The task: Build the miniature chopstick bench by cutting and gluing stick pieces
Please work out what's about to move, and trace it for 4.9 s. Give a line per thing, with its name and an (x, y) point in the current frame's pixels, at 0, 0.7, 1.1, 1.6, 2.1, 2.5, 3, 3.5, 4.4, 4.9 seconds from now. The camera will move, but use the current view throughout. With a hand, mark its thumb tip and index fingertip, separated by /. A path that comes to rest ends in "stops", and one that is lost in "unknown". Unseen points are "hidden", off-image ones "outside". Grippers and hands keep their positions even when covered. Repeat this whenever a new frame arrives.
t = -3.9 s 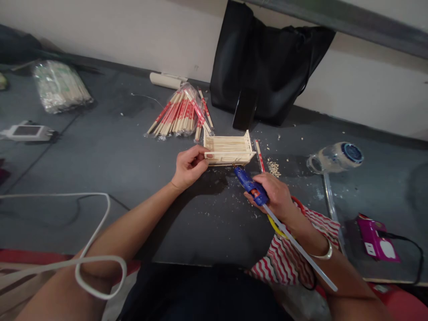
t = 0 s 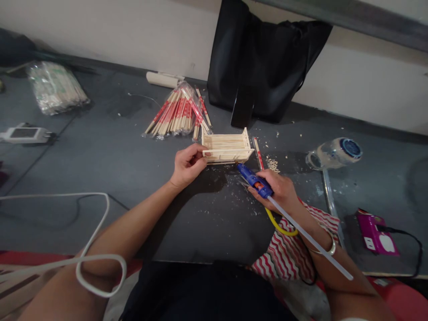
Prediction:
blue hot glue gun: (255, 181) (254, 183) (249, 190) (249, 187) (244, 186) (234, 181) stops
short wooden stick piece: hidden hidden hidden hidden (204, 186) (210, 184) (212, 185) (215, 189) stops
left hand: (207, 158)/(208, 158) (207, 159)/(208, 158) (209, 161)/(209, 158) (196, 156)/(192, 143) (206, 189)/(204, 182) (214, 183)/(214, 183) (219, 186)/(220, 184) (219, 189)/(225, 177) (219, 190)/(225, 180) (220, 191)/(224, 181)
right hand: (249, 186)/(252, 179) (246, 189)/(250, 179) (242, 198)/(244, 186) (240, 196)/(243, 185) (235, 194)/(240, 184) (226, 186)/(231, 181) (227, 184)/(232, 181) stops

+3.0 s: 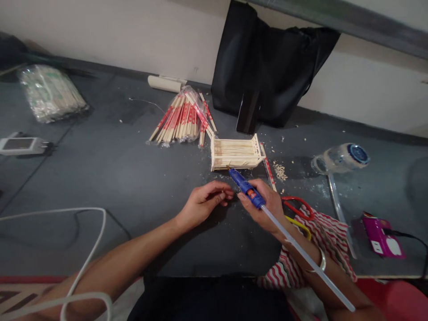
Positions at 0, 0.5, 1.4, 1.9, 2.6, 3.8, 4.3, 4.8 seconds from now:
blue hot glue gun: (247, 189) (247, 188) (247, 188) (247, 187) (247, 188) (256, 204) (255, 210) (261, 206)
short wooden stick piece: (223, 194) (225, 197) (226, 198) (226, 197) (227, 195) (215, 178) (216, 181) (237, 204)
left hand: (230, 196)/(231, 192) (231, 198)/(235, 185) (230, 199)/(234, 188) (231, 200)/(234, 189) (235, 201)/(226, 194) (216, 177)/(209, 174) (218, 182)/(211, 181) (238, 210)/(230, 204)
right hand: (239, 193)/(243, 190) (238, 192)/(243, 189) (238, 191)/(244, 190) (238, 191)/(244, 191) (239, 192)/(244, 191) (246, 213)/(250, 209) (245, 219)/(248, 211) (241, 209)/(249, 200)

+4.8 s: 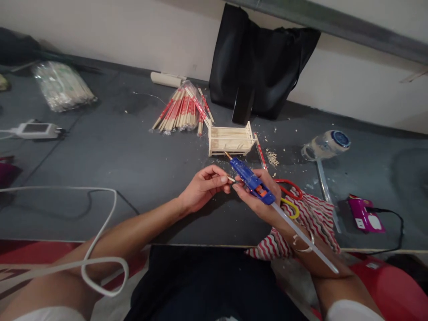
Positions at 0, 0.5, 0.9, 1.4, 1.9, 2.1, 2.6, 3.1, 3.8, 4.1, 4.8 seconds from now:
blue hot glue gun: (252, 181) (252, 180) (249, 181) (253, 177) (252, 178) (249, 179) (252, 174) (255, 171) (255, 173) (253, 187) (251, 187)
short wooden stick piece: (231, 179) (231, 181) (233, 184) (231, 180) (231, 180) (231, 180) (232, 179) (230, 176) (228, 173) (214, 161) (214, 164)
left hand: (231, 180)/(225, 180) (231, 181)/(225, 181) (233, 182)/(227, 183) (231, 180)/(225, 181) (231, 180)/(225, 181) (231, 180)/(225, 181) (232, 180)/(226, 180) (230, 177)/(223, 175) (226, 175)/(221, 173) (217, 164)/(212, 164) (216, 166)/(212, 165)
right hand: (234, 185)/(242, 177) (236, 183)/(240, 182) (236, 183)/(240, 182) (236, 180)/(241, 180) (235, 180)/(241, 181) (235, 181)/(239, 181) (237, 177)/(241, 181) (238, 175)/(242, 177) (238, 178)/(242, 180) (236, 186)/(244, 187) (234, 188)/(243, 191)

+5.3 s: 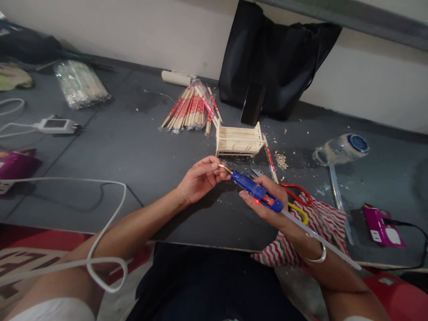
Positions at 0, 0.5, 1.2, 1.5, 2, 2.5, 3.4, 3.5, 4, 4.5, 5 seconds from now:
blue hot glue gun: (257, 191) (255, 191) (257, 191) (256, 191) (255, 191) (255, 192) (255, 192) (255, 192) (264, 190) (256, 201) (249, 202)
short wooden stick piece: (221, 166) (220, 166) (219, 164) (220, 166) (220, 166) (220, 167) (220, 167) (220, 167) (216, 161) (214, 146) (225, 149)
left hand: (223, 167)/(218, 166) (221, 166)/(216, 167) (219, 163)/(214, 166) (222, 165)/(216, 169) (222, 165)/(216, 169) (222, 165)/(217, 169) (222, 166)/(217, 169) (222, 166)/(216, 169) (217, 158)/(210, 160) (218, 145)/(208, 145) (226, 152)/(226, 153)
right hand: (240, 191)/(250, 195) (239, 191)/(250, 195) (239, 191)/(251, 195) (238, 192)/(250, 195) (238, 192)/(251, 196) (237, 191)/(251, 196) (236, 192)/(251, 197) (237, 191)/(251, 196) (252, 190)/(257, 183) (266, 200)/(251, 193) (258, 205)/(247, 197)

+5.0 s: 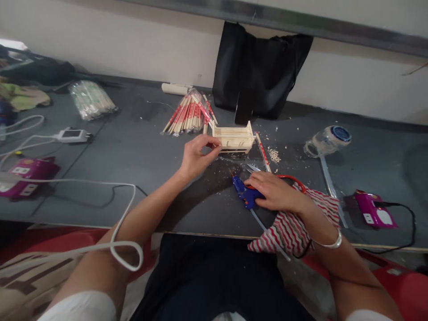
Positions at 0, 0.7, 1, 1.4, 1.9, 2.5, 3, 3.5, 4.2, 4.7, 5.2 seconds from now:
left hand: (221, 148)/(220, 148) (223, 147)/(221, 149) (223, 148)/(223, 151) (221, 148)/(220, 144) (219, 148)/(224, 120) (221, 147)/(225, 121) (220, 148)/(226, 123) (221, 147)/(227, 127) (219, 146)/(227, 124) stops
right hand: (255, 196)/(244, 190) (224, 151)/(221, 150) (225, 152)/(222, 152) (229, 148)/(226, 150) (230, 148)/(228, 149) (230, 148)/(227, 149) (230, 148)/(227, 149) (228, 148)/(225, 149) (233, 149)/(230, 152) (231, 157)/(228, 160) (211, 187)/(212, 191)

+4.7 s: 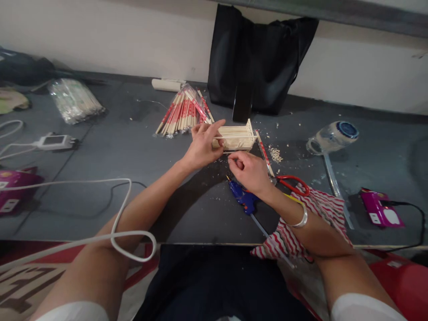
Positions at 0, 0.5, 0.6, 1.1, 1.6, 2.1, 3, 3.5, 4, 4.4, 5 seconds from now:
right hand: (230, 159)/(228, 162) (209, 193)/(211, 196) (207, 197)/(210, 200) (205, 200)/(209, 202) (205, 201)/(208, 203) (205, 202)/(209, 203) (207, 215)/(205, 211) stops

